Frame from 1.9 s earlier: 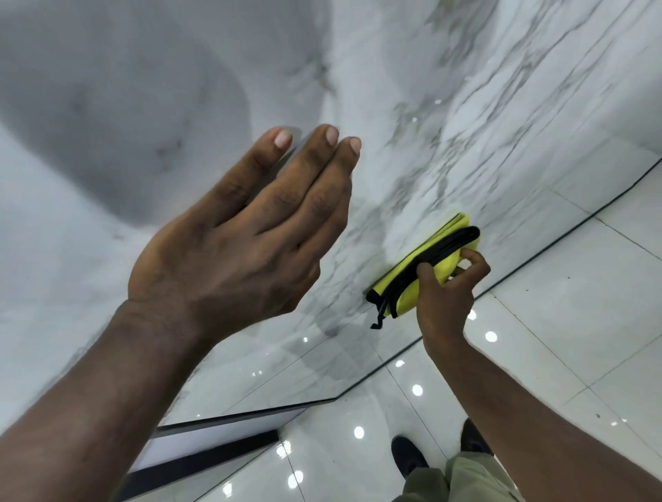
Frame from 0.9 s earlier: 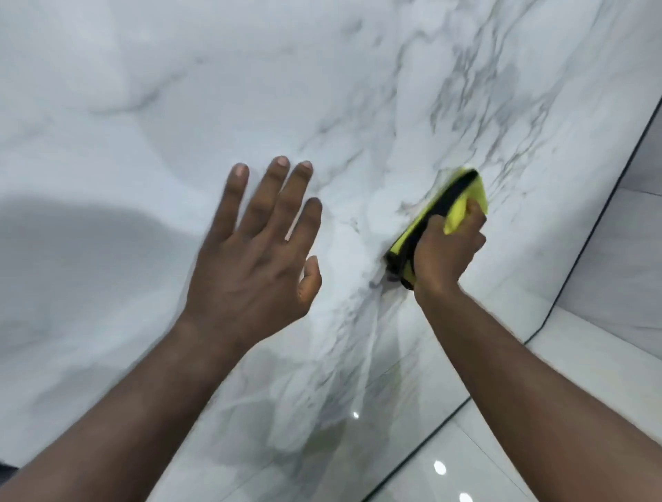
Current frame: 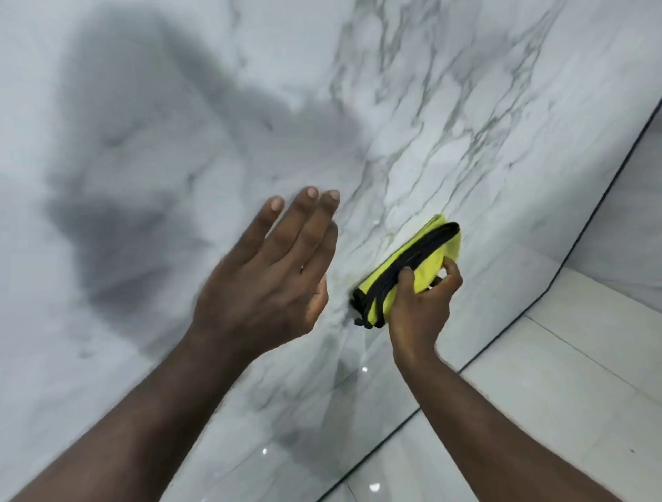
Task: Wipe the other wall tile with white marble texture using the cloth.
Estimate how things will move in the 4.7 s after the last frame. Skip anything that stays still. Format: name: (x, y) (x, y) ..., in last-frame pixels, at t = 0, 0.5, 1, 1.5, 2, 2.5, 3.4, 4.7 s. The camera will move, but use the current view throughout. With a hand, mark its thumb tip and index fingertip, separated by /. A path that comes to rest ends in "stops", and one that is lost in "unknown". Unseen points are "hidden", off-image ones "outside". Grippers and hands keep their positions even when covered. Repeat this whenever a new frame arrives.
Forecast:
yellow cloth with black trim: (408, 267) (397, 331) (399, 346) (411, 320) (418, 198) (469, 142) (464, 257) (451, 299)
left hand: (308, 260)/(316, 209) (313, 277)/(327, 234) (309, 277)/(320, 246) (309, 274)/(320, 243) (313, 253)/(319, 205) (323, 200)/(318, 153) (394, 225)/(432, 177) (394, 226)/(421, 189)
right hand: (404, 268)/(439, 253) (399, 335)/(428, 326) (400, 342)/(424, 337) (416, 319)/(439, 314) (414, 216)/(451, 171) (453, 152)/(498, 95) (466, 257)/(492, 242) (457, 289)/(476, 286)

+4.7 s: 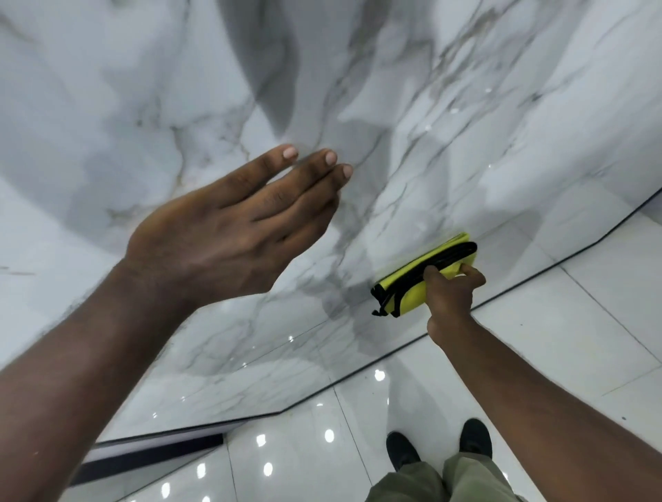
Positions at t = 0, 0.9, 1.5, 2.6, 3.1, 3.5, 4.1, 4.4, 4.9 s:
yellow cloth with black trim: (424, 273) outside (582, 65) (478, 244) (502, 225) (579, 123) outside outside outside
left hand: (294, 207)/(326, 157) (270, 112)/(263, 3) (407, 72)/outside (440, 133)/(495, 65) (440, 139)/(483, 80) (447, 108)/(489, 3) (437, 4)/outside outside outside
right hand: (433, 263)/(461, 261) outside (571, 72)/(659, 19) (482, 241)/(516, 239) (507, 223)/(540, 219) (593, 105)/(649, 97) outside outside outside

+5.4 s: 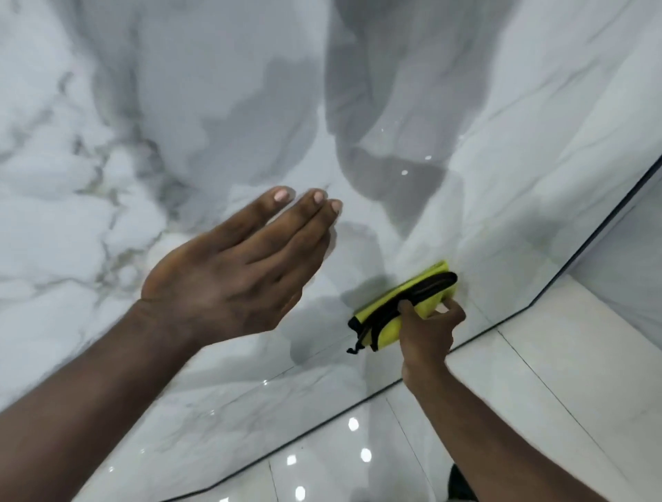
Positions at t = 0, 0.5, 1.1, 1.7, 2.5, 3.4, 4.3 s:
yellow cloth with black trim: (401, 304) (411, 310) (426, 242) (444, 73) (549, 8) (470, 267) (461, 268)
left hand: (292, 249)/(319, 195) (298, 243)/(319, 198) (295, 247)/(317, 183) (214, 183)/(202, 93) (285, 138)/(288, 60) (387, 209)/(433, 152) (391, 211)/(432, 156)
right hand: (399, 303)/(437, 299) (412, 305)/(442, 305) (429, 250)/(478, 224) (432, 120)/outside (531, 21)/outside (467, 273)/(499, 270) (456, 276)/(493, 268)

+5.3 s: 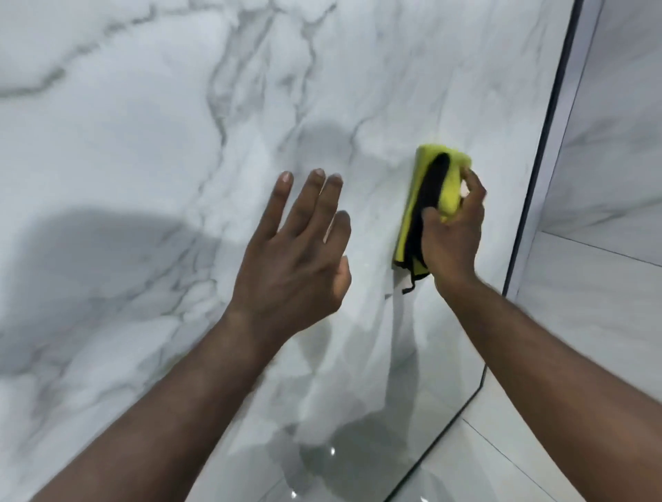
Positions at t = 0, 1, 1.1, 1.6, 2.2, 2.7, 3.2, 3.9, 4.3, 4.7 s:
yellow cloth with black trim: (430, 205) (447, 262) (440, 274) (441, 324) (453, 322) (465, 211) (464, 154) (495, 199) (488, 247) (477, 284)
left hand: (331, 246)/(326, 212) (403, 247)/(408, 216) (405, 256)/(415, 221) (392, 263)/(411, 227) (398, 260)/(415, 228) (394, 234)/(397, 202) (397, 208)/(404, 178) (444, 195)/(450, 162) (449, 214)/(470, 174) (446, 217)/(462, 183)
right hand: (433, 213)/(464, 174) (448, 261)/(477, 253) (448, 280)/(476, 272) (447, 328)/(464, 322) (454, 311)/(465, 313) (475, 217)/(503, 190) (468, 170)/(491, 119) (498, 206)/(519, 183) (489, 252)/(508, 238) (481, 283)/(496, 276)

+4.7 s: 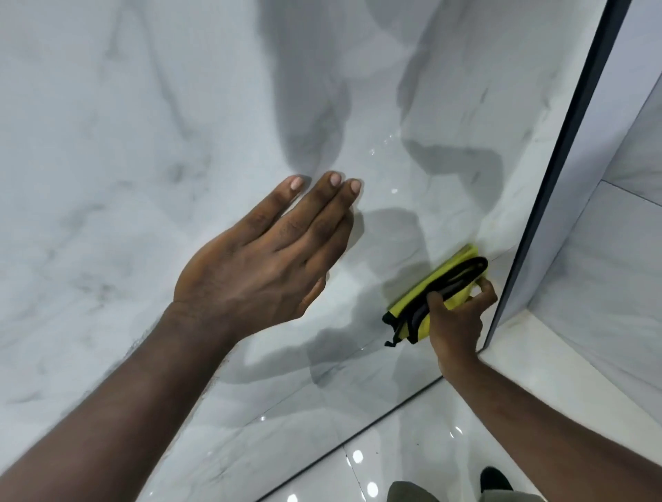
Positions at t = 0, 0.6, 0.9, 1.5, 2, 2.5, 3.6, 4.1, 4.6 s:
yellow cloth with black trim: (434, 292) (435, 295) (438, 285) (437, 293) (449, 263) (462, 160) (591, 81) (517, 235) (502, 266)
left hand: (318, 241)/(337, 183) (316, 238)/(335, 187) (312, 240)/(336, 191) (316, 241)/(331, 191) (314, 240)/(328, 184) (220, 225)/(227, 131) (443, 137)/(473, 45) (456, 192)/(488, 148) (465, 195)/(487, 156)
right hand: (437, 295)/(470, 282) (444, 292)/(472, 281) (439, 294)/(470, 278) (440, 291)/(468, 285) (451, 258)/(489, 240) (460, 143)/(535, 86) (568, 104)/(639, 73) (503, 248)/(548, 226) (488, 268)/(523, 260)

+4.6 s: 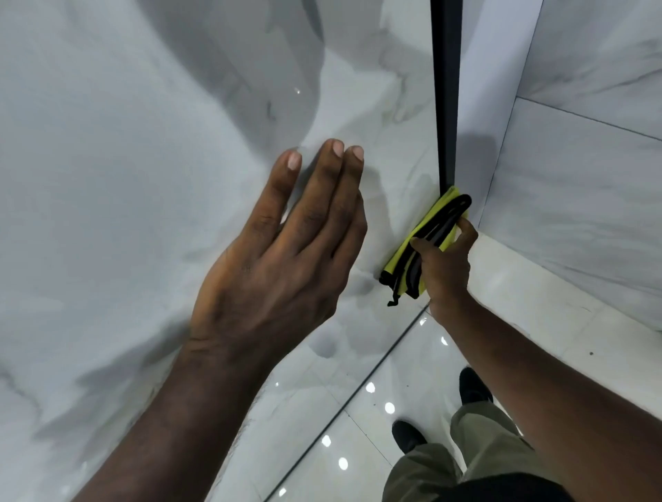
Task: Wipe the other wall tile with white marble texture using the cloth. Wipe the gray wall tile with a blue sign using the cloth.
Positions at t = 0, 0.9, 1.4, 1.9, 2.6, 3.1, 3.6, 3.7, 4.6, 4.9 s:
yellow cloth with black trim: (426, 241) outside (13, 75) hidden hidden (425, 69) hidden hidden hidden hidden
left hand: (327, 229)/(336, 173) (33, 304)/outside unknown
right hand: (412, 249)/(447, 227) (372, 20)/outside unknown

